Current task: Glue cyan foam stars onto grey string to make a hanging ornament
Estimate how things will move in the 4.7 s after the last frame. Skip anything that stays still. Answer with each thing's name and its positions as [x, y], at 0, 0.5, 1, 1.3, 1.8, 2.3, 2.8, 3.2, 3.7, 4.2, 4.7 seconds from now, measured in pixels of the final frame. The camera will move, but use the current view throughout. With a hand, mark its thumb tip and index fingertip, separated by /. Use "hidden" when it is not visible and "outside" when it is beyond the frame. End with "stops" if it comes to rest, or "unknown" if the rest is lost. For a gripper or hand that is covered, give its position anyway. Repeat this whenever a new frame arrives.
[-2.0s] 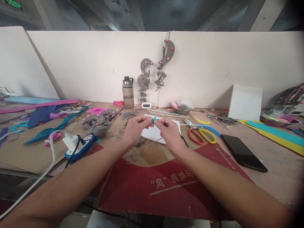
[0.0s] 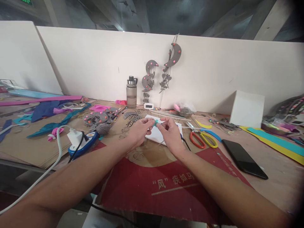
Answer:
cyan foam star: [155, 123] [155, 126] [157, 127] [156, 128] [156, 130] [157, 129] [158, 128] [157, 130] [157, 128] [158, 130] [155, 127]
left hand: [157, 121]/[153, 125] [157, 124]/[155, 126] [157, 126]/[156, 128] [155, 127]/[155, 129] [158, 128]/[156, 130] [157, 129]/[155, 131] [158, 129]/[157, 130] [156, 129]/[154, 131] [156, 128]/[155, 130] [157, 129]/[157, 130] [152, 127]/[153, 128]
right hand: [158, 124]/[160, 122] [161, 124]/[159, 122] [161, 125]/[159, 126] [160, 126]/[159, 128] [160, 127]/[160, 129] [160, 128]/[159, 130] [160, 128]/[160, 130] [160, 129]/[159, 129] [160, 128]/[159, 129] [161, 130]/[160, 130] [159, 130]/[157, 128]

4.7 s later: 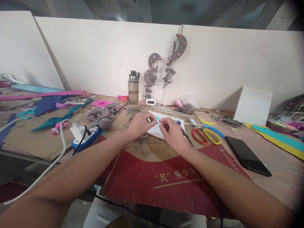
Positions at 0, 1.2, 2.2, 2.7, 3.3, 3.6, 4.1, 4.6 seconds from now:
cyan foam star: [157, 122] [133, 108] [125, 107] [137, 111] [158, 118] [153, 114] [148, 110] [139, 105]
blue hot glue gun: [178, 124] [178, 124] [178, 124] [178, 124] [178, 124] [178, 124] [178, 124] [171, 122]
left hand: [154, 122]/[155, 123] [133, 106]/[132, 108] [124, 105]/[124, 106] unknown
right hand: [162, 126]/[160, 123] [159, 125]/[156, 127] [192, 151]/[190, 143] [151, 135]/[150, 134] [159, 125]/[159, 129] [154, 131]/[153, 136] [154, 130]/[156, 139] [172, 123]/[176, 122]

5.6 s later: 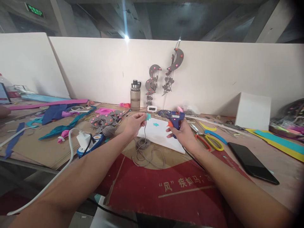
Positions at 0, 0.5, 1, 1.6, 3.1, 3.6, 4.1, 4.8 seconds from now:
right hand: [170, 127]/[173, 119] [167, 128]/[169, 123] stops

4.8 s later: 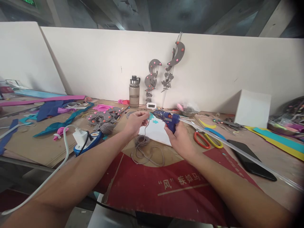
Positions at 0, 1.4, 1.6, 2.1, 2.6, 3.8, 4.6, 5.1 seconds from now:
cyan foam star: [151, 117] [150, 115] [153, 118] [156, 120] [154, 117] [156, 120] [156, 121] [160, 121]
blue hot glue gun: [169, 118] [174, 120] [174, 125] [178, 129] [182, 133] stops
left hand: [151, 114]/[149, 117] [150, 114]/[148, 115] [153, 116]/[150, 118] [151, 119]/[154, 120] [153, 117]/[153, 117] [156, 119]/[154, 120] [157, 120]/[155, 122] [152, 115]/[150, 120]
right hand: [166, 126]/[168, 120] [171, 126]/[173, 127] [175, 129]/[178, 131] [160, 124]/[163, 121] [157, 118]/[156, 119] [158, 119]/[159, 123] [159, 119]/[158, 120] [162, 118]/[162, 120]

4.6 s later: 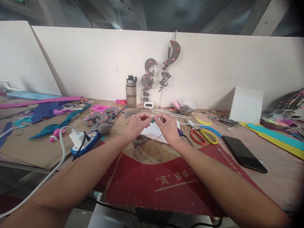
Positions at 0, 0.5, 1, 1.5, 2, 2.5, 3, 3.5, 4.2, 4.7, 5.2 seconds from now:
grey string: [140, 141] [140, 140] [139, 141] [141, 141] [140, 141] [139, 144] [139, 147] [141, 141] stops
left hand: [154, 118]/[152, 121] [148, 114]/[147, 119] [150, 115]/[150, 120] [152, 120]/[153, 121] [150, 121]/[152, 123] [152, 123]/[155, 125] [152, 124]/[154, 124] [156, 121]/[156, 120] [153, 120]/[154, 122] [151, 120]/[153, 122] [151, 117]/[151, 120]
right hand: [156, 118]/[155, 118] [159, 116]/[159, 119] [158, 118]/[157, 119] [157, 120]/[156, 121] [156, 122]/[155, 123] [157, 123]/[157, 125] [156, 124]/[156, 126] [159, 119]/[159, 121] [159, 120]/[158, 122] [157, 120]/[157, 121] [156, 119]/[155, 118]

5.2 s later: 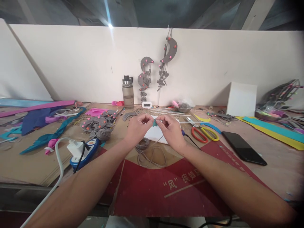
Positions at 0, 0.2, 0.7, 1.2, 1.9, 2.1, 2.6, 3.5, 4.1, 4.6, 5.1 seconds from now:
cyan foam star: [155, 123] [156, 122] [156, 123] [153, 120] [155, 120] [156, 120] [150, 115] [130, 107] [133, 110] [136, 108] [141, 114]
blue hot glue gun: [183, 132] [183, 132] [183, 132] [183, 132] [183, 132] [183, 132] [183, 132] [183, 132] [165, 125] [168, 124] hidden
left hand: [153, 120]/[153, 122] [155, 120]/[156, 123] [156, 122]/[155, 123] [151, 118]/[152, 120] [154, 120]/[154, 122] [155, 120]/[154, 122] [148, 115]/[147, 117] [129, 107]/[128, 109] [133, 107]/[131, 110] [135, 108]/[134, 109] [139, 113]/[138, 115]
right hand: [158, 121]/[157, 121] [160, 120]/[158, 121] [160, 121]/[158, 122] [157, 122]/[158, 120] [157, 120]/[158, 120] [157, 120]/[158, 120] [157, 122]/[156, 122] [130, 180]/[134, 174] [169, 122]/[170, 121] [172, 127]/[175, 127] unknown

